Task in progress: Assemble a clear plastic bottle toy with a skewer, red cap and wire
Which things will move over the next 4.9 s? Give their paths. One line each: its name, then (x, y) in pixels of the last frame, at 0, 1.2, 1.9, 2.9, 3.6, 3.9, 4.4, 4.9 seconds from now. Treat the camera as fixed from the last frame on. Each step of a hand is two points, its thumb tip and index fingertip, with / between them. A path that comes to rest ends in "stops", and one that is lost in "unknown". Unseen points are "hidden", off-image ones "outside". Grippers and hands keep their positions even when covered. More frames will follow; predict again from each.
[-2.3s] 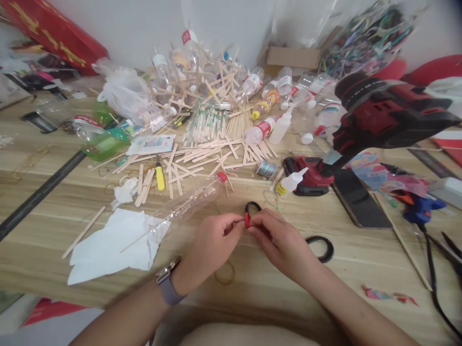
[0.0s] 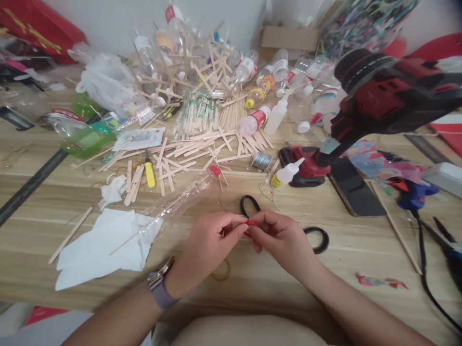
red plastic cap ring with thin band: (250, 226) (243, 217) hidden (261, 250) stops
left hand: (247, 226)/(250, 227) (249, 220)/(239, 230) (245, 223)/(245, 229) (260, 255)/(251, 263) (258, 255)/(255, 261) (266, 254)/(261, 254) (256, 244)/(262, 252) (250, 237)/(249, 247)
right hand: (246, 226)/(248, 233) (248, 227)/(245, 227) (260, 242)/(253, 249) (262, 225)/(262, 230) (257, 223)/(256, 232) (262, 223)/(260, 232) (257, 224)/(257, 233) (254, 221)/(255, 228)

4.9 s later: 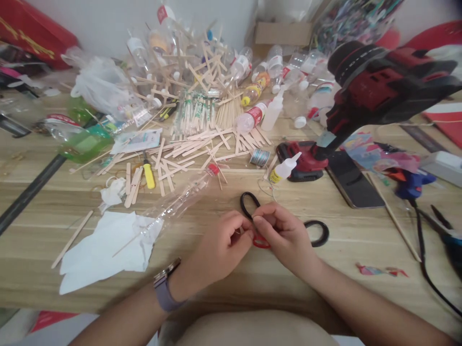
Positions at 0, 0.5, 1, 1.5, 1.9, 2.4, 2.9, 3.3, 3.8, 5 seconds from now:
red plastic cap ring with thin band: (261, 242) (264, 242) (262, 244) (244, 225) (246, 222) (242, 211) (245, 217) (245, 214) (248, 220) hidden
left hand: (250, 232)/(250, 243) (259, 245)/(257, 243) (251, 244)/(254, 246) (236, 223)/(237, 225) (242, 218)/(239, 223) (251, 218)/(242, 222) (242, 219)/(238, 228) (244, 216)/(248, 227) (244, 228)/(247, 232) (249, 226)/(246, 236)
right hand: (254, 216)/(255, 224) (256, 214)/(261, 223) (249, 222)/(257, 228) (258, 212)/(256, 208) (253, 228)/(243, 221) (253, 223)/(248, 226) (258, 232)/(253, 241) (252, 231)/(246, 238) (251, 217)/(250, 225) (255, 226)/(250, 231)

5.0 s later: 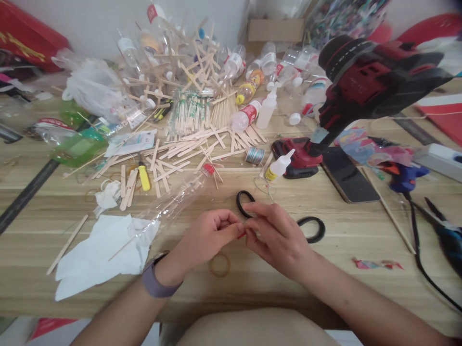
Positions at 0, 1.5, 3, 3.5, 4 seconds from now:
red plastic cap ring with thin band: hidden (243, 232) (246, 207) (247, 205) (245, 215)
left hand: (245, 224)/(243, 235) (246, 221)/(242, 232) (233, 214)/(234, 218) stops
right hand: (251, 225)/(246, 230) (249, 225)/(245, 229) (251, 207)/(252, 215) (258, 209)/(260, 223) (253, 231)/(249, 235)

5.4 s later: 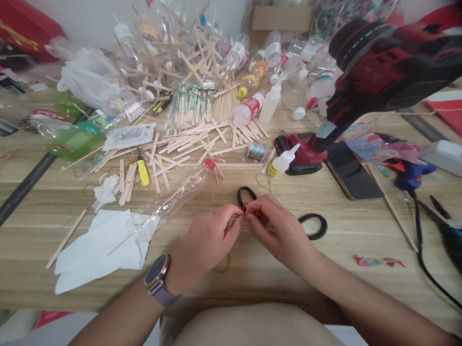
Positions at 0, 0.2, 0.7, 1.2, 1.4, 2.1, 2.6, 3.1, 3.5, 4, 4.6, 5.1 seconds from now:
red plastic cap ring with thin band: (244, 209) (245, 206) (245, 218) (245, 231) (243, 225) (244, 222) (247, 229) (245, 233) (246, 231) (245, 229) (246, 233) (246, 236)
left hand: (236, 219)/(240, 218) (239, 218)/(242, 209) (243, 223)/(246, 229) (243, 227)/(247, 228) (240, 228)/(246, 232) (241, 216)/(241, 218) (237, 225)/(245, 227) (239, 225)/(241, 230) (239, 222)/(238, 226) (237, 224)/(238, 228) (236, 226)/(239, 231) (238, 231)/(238, 234)
right hand: (251, 214)/(248, 220) (251, 208)/(250, 215) (246, 214)/(247, 222) (251, 209)/(253, 218) (248, 215)/(250, 224) (259, 206)/(256, 216) (253, 212)/(254, 219) (248, 216)/(249, 224) (249, 219)/(246, 225) (249, 220)/(251, 220) (248, 226)/(249, 225) (247, 228)/(250, 229)

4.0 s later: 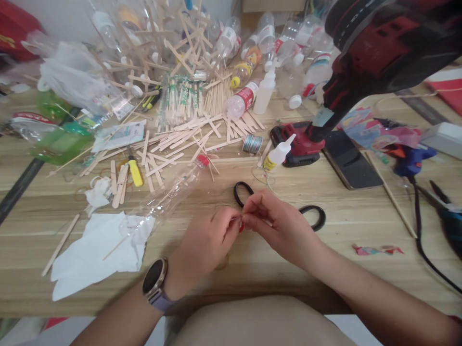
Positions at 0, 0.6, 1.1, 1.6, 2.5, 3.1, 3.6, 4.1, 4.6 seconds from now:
red plastic cap ring with thin band: (242, 226) (243, 230) (243, 233) (246, 234) (241, 231) (242, 219) (243, 209) (249, 207) (236, 216)
left hand: (234, 220)/(235, 224) (233, 223)/(236, 228) (234, 227)/(235, 231) (237, 227)/(237, 233) (228, 221)/(231, 225) (233, 220)/(236, 225) (222, 212)/(222, 222) (235, 212)/(239, 214) (231, 205)/(237, 209)
right hand: (246, 216)/(247, 216) (245, 222)/(245, 222) (244, 224)/(247, 225) (243, 221)/(252, 222) (241, 223)/(247, 220) (238, 222)/(239, 218) (252, 206)/(256, 208) (261, 201)/(269, 205) (251, 198)/(255, 204)

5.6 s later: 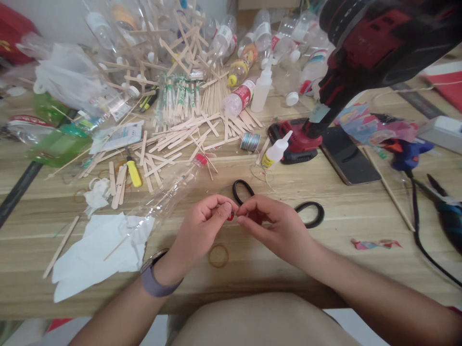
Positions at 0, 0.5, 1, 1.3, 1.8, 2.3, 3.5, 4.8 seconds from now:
red plastic cap ring with thin band: (231, 214) (239, 227) (232, 208) (234, 203) (230, 204) (236, 212) (237, 221) (239, 230)
left hand: (232, 201)/(235, 214) (236, 206)/(230, 224) (225, 195)/(228, 206) (221, 195)/(222, 207) (228, 197)/(228, 209) (236, 206)/(238, 215) (235, 210)/(236, 219) (238, 220)/(235, 230)
right hand: (237, 217)/(239, 220) (238, 220)/(245, 230) (240, 212)/(242, 216) (244, 209)/(244, 212) (244, 209)/(239, 213) (245, 211)/(236, 211) (242, 214)/(243, 224) (241, 221)/(245, 225)

